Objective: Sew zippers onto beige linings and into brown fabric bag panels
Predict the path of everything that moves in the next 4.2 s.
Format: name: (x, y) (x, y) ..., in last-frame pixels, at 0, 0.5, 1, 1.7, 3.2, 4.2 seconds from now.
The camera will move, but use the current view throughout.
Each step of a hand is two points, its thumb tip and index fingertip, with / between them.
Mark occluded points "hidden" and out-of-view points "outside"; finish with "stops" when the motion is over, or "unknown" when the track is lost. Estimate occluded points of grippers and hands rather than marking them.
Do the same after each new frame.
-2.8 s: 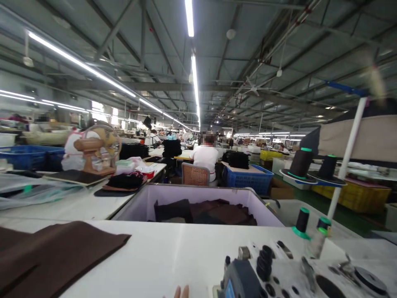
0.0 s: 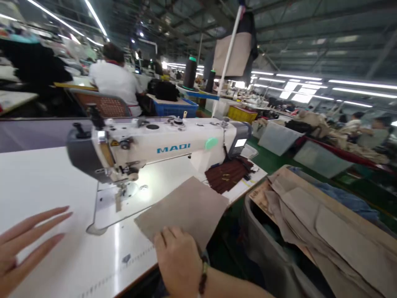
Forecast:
beige lining piece: (185, 214) (163, 215) (142, 238) (134, 221) (155, 217) (154, 228)
right hand: (162, 243)/(157, 238) (155, 259)/(149, 257) (165, 256)/(158, 245) (153, 231)/(159, 237) (140, 240)/(118, 231) (125, 214)/(120, 203)

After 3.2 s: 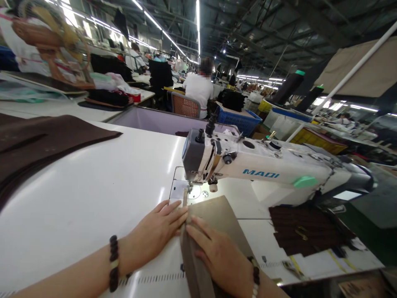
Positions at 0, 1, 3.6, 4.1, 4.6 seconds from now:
beige lining piece: (214, 232) (209, 242) (218, 213) (218, 213) (219, 221)
brown zipper with gold pull: hidden hidden hidden (290, 232) (205, 230)
left hand: (182, 226)/(191, 216) (181, 205)/(187, 198) unknown
right hand: (199, 251)/(185, 227) (190, 212)/(188, 197) (301, 242)/(294, 238) (302, 238)/(297, 238) (216, 235)/(211, 233)

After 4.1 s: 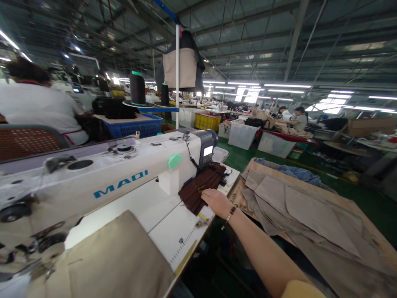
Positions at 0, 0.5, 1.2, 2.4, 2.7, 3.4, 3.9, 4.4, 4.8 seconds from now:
beige lining piece: (112, 261) (115, 271) (109, 294) (113, 296) outside outside outside (134, 292) (129, 291)
brown zipper with gold pull: (197, 201) outside outside outside outside outside outside outside outside
right hand: (204, 198)/(202, 201) outside outside outside outside outside outside outside/(55, 294) outside/(54, 291)

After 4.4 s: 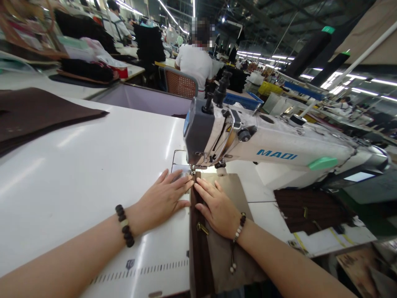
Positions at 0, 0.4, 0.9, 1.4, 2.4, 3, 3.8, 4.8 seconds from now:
beige lining piece: (225, 230) (222, 226) (225, 231) (226, 231) (219, 194) (222, 196) (224, 227) (223, 229)
brown zipper with gold pull: (200, 233) (199, 228) (200, 231) (200, 230) (197, 206) (196, 206) (197, 229) (199, 230)
brown fabric panel with slot: (34, 112) (34, 112) (34, 112) (34, 112) outside outside (101, 193) (110, 178)
left hand: (188, 201)/(194, 183) (187, 212)/(194, 199) outside/(210, 288) outside/(209, 294) outside (87, 170)/(96, 165) (138, 288)/(169, 228) (141, 233)/(165, 209)

